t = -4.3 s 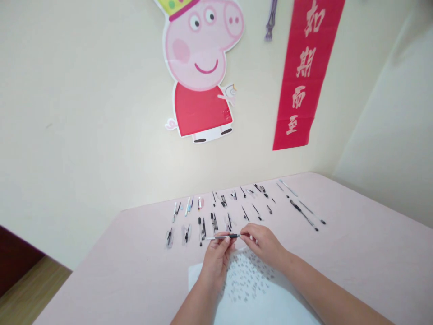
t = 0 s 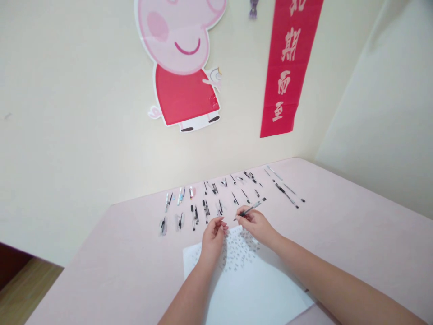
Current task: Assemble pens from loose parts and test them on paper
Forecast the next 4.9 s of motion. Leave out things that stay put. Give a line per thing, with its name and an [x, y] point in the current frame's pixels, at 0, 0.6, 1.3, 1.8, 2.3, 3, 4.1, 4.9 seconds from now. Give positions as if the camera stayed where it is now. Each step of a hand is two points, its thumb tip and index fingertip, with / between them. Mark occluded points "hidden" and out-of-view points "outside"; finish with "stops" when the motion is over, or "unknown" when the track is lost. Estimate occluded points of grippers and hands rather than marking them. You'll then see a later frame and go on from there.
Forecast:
clear gel pen with black grip: [250, 209] [244, 223] [246, 228] [254, 226] [242, 229] [245, 233] [241, 239] [242, 239]
white paper sheet with scribbles: [242, 278] [237, 277] [241, 272] [251, 260] [252, 267] [251, 263] stops
left hand: [224, 226]/[224, 219] [195, 245]/[196, 240] [198, 245]/[199, 247] [207, 241]/[205, 245] [208, 239]/[209, 242] [217, 247]/[221, 240] [225, 270]/[229, 248] [225, 269]/[229, 248]
right hand: [238, 218]/[237, 219] [229, 232]/[224, 230] [231, 236]/[226, 234] [235, 233]/[231, 232] [228, 247]/[229, 247] [234, 250]/[232, 250] [235, 252]/[232, 255] [236, 252]/[233, 255]

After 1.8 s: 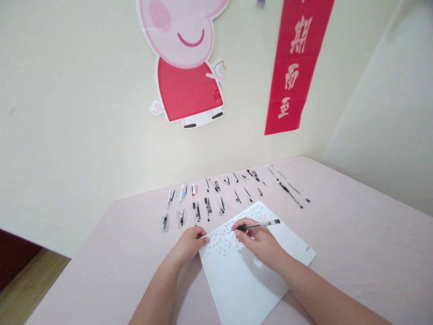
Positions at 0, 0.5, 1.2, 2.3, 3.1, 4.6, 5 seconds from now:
clear gel pen with black grip: [257, 226] [244, 228] [247, 232] [243, 238] [244, 238] [231, 251] [224, 246]
left hand: [208, 239]/[207, 242] [209, 237]/[210, 239] [219, 245]/[222, 238] [227, 268]/[230, 247] [226, 267]/[230, 247] [230, 236]/[229, 241] [228, 246]/[226, 241]
right hand: [237, 232]/[233, 231] [230, 246]/[231, 246] [236, 248]/[234, 248] [237, 251]/[233, 254] [238, 251]/[234, 254] [236, 239]/[226, 226] [240, 231]/[231, 217]

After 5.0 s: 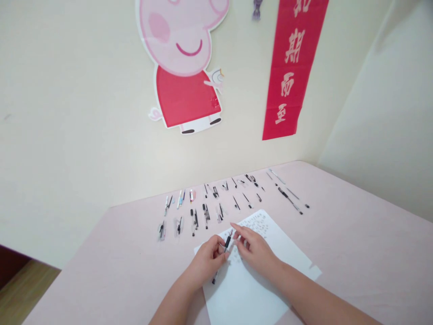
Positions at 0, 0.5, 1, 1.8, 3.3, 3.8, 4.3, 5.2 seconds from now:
clear gel pen with black grip: [223, 255] [220, 256] [218, 250] [220, 251] [210, 239] [207, 238] [208, 239] [211, 237]
white paper sheet with scribbles: [252, 272] [251, 269] [241, 273] [225, 278] [219, 276] stops
clear pen cap with black clip: [259, 198] [259, 198] [259, 198] [259, 198] [258, 196] [230, 209] [226, 216] [224, 222]
left hand: [227, 255]/[225, 250] [229, 252]/[223, 249] [224, 247]/[220, 246] [226, 249]/[223, 248] [217, 237]/[216, 238] [213, 237]/[213, 235] stops
right hand: [239, 240]/[230, 225] [270, 221]/[269, 216] [262, 225]/[260, 221] [246, 230]/[242, 226] [260, 197]/[261, 200] [233, 209]/[233, 208] [230, 216]/[228, 215] [225, 223]/[224, 222]

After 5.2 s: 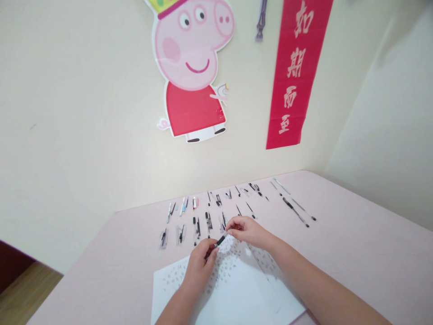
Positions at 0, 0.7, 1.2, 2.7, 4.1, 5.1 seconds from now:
clear gel pen with black grip: [214, 247] [214, 247] [214, 247] [216, 248] [206, 238] [268, 193]
clear pen cap with black clip: [227, 232] [226, 233] [227, 234] [226, 237] [195, 223] hidden
left hand: [216, 249]/[218, 246] [214, 248]/[219, 245] [214, 249]/[221, 245] [218, 249]/[222, 249] [209, 237]/[209, 236] [229, 260]/[231, 257]
right hand: [228, 233]/[227, 232] [227, 235]/[227, 234] [227, 234]/[228, 235] [225, 233]/[230, 234] [223, 258]/[223, 259] [275, 203]/[275, 205]

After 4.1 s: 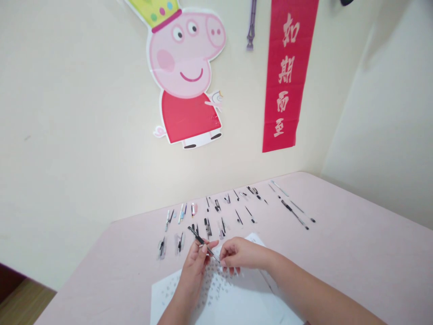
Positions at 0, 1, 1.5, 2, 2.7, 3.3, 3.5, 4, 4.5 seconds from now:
clear gel pen with black grip: [205, 246] [266, 196] [268, 193] stops
left hand: [208, 245]/[208, 244] [229, 268]/[231, 265] unknown
right hand: [222, 266]/[222, 267] [274, 207]/[273, 208] [276, 202]/[275, 202] [273, 200]/[272, 199] [261, 201]/[257, 199] [257, 197]/[255, 196] stops

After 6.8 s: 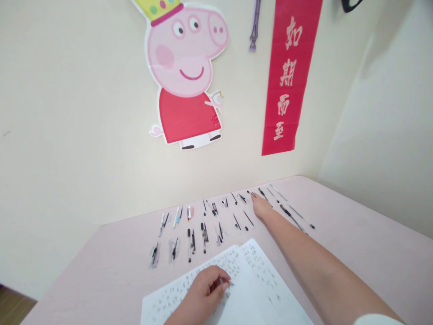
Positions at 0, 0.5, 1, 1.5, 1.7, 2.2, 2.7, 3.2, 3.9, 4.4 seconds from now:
clear pen barrel with black grip: [254, 196] [261, 209] [262, 216] [260, 218] [260, 219] [236, 237] [213, 268] [207, 264] [200, 259] [201, 260]
left hand: [223, 286]/[229, 284] [224, 286]/[230, 284] [224, 286]/[230, 284] [225, 286]/[230, 284] [224, 286]/[230, 284] [227, 280]/[229, 281] [221, 266]/[225, 263] [211, 259]/[213, 257] [206, 258]/[206, 254] [206, 258]/[206, 254]
right hand: [257, 203]/[251, 196] [266, 218]/[259, 209] [265, 223]/[263, 219] [265, 223]/[265, 223] [265, 222]/[265, 223] [246, 241]/[245, 245] [226, 272]/[225, 276] [235, 248]/[230, 252] [274, 228]/[277, 228] [275, 228]/[275, 228]

